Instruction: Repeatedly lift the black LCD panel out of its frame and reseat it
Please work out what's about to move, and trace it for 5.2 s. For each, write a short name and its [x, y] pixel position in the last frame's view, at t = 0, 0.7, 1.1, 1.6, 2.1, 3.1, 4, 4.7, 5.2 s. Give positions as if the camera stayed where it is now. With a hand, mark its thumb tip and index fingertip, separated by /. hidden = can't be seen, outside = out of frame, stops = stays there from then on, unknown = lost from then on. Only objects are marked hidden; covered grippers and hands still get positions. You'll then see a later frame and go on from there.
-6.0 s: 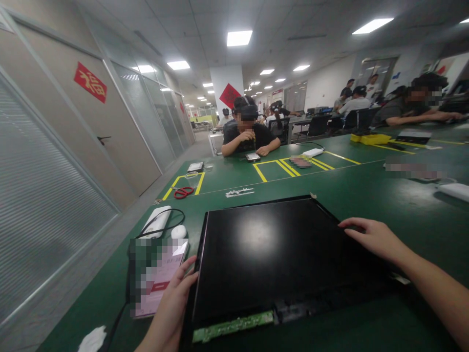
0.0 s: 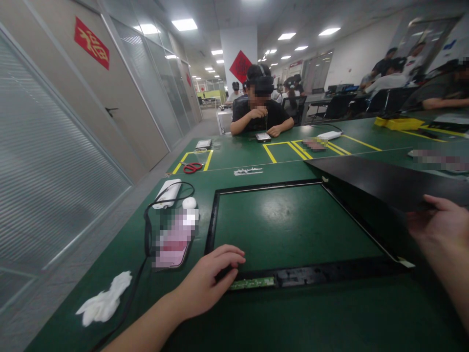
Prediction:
black LCD panel: [389, 183] [352, 185] [309, 205] [289, 212] [274, 217] [279, 223] stops
left hand: [233, 272]/[247, 268] [224, 246]/[226, 228] [212, 230]/[217, 220] [206, 236]/[211, 212] [207, 240]/[205, 217] [215, 249]/[210, 228] [219, 247]/[215, 228] stops

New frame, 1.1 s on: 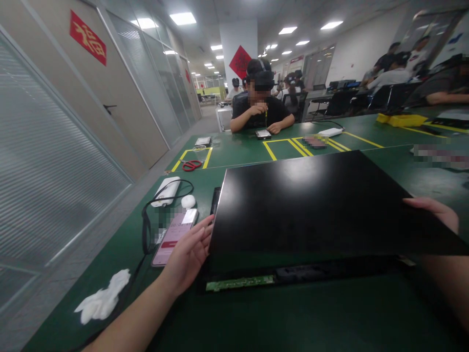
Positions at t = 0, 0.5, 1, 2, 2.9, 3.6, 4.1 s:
black LCD panel: [309, 202] [289, 210] [273, 215] [279, 221] stops
left hand: [210, 229]/[215, 217] [204, 234]/[209, 210] [205, 238]/[203, 215] [213, 247]/[208, 226] [217, 245]/[213, 226] stops
right hand: [398, 202]/[400, 194] [375, 204]/[359, 191] [375, 201]/[361, 187] [368, 203]/[357, 198] [360, 207]/[354, 202] [352, 209]/[349, 210] [353, 211]/[349, 211]

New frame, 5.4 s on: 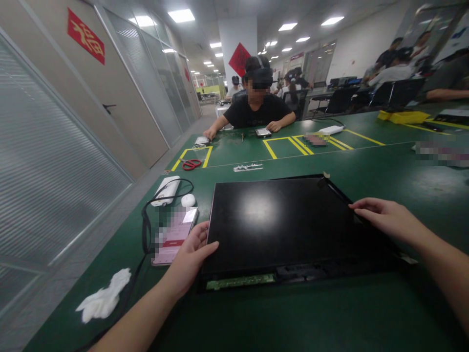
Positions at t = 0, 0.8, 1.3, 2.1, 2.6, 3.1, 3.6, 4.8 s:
left hand: [222, 240]/[217, 224] [221, 240]/[217, 225] [221, 240]/[216, 224] [218, 237]/[216, 223] [216, 247]/[214, 231] [216, 246]/[216, 230] [217, 244]/[217, 221] [212, 244]/[216, 229]
right hand: [355, 210]/[351, 211] [355, 209]/[351, 211] [355, 208]/[350, 210] [354, 208]/[350, 211] [355, 208]/[351, 210] [355, 208]/[352, 211] [355, 208]/[352, 211] [339, 214]/[330, 203]

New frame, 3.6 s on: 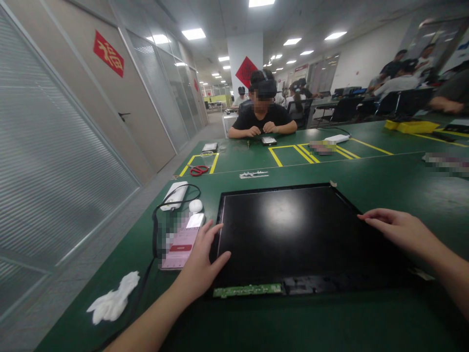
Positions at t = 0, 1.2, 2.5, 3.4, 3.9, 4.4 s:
black LCD panel: [289, 231] [285, 230] [284, 231] [285, 220] [309, 221] [376, 182]
left hand: [224, 251]/[224, 227] [219, 251]/[222, 235] [219, 239]/[222, 227] [223, 240]/[219, 226] [212, 235]/[231, 232] [245, 314]/[252, 255]
right hand: [365, 218]/[362, 221] [348, 224]/[338, 212] [348, 223]/[337, 211] [363, 213]/[354, 205] [406, 202]/[378, 192] [438, 201]/[455, 199]

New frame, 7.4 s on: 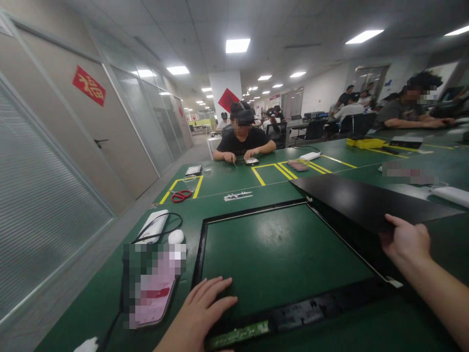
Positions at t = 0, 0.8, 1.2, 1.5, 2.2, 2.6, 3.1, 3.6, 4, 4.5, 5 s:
black LCD panel: [366, 200] [304, 218] [274, 250] [265, 255] stops
left hand: outside/[239, 303] [178, 260]/[192, 251] [194, 280]/[195, 252] [194, 278]/[193, 252] [203, 274]/[201, 259] [200, 272]/[200, 260] [200, 270]/[198, 260] [199, 277]/[200, 255] [201, 276]/[200, 255] [204, 274]/[202, 256] [206, 277]/[204, 257]
right hand: [382, 216]/[408, 221] [368, 219]/[373, 215] [351, 229]/[338, 217] [342, 233]/[334, 222] [348, 227]/[342, 222] [348, 227]/[344, 223] [348, 226]/[344, 224] [346, 229]/[341, 228] [343, 231]/[338, 231] stops

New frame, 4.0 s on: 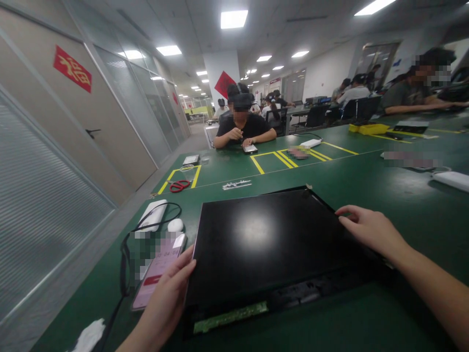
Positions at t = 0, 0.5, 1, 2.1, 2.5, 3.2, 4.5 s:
left hand: [200, 262]/[199, 243] [203, 261]/[201, 244] [205, 263]/[203, 244] [202, 265]/[199, 252] [205, 269]/[202, 254] [202, 272]/[201, 258] [193, 308]/[215, 284]

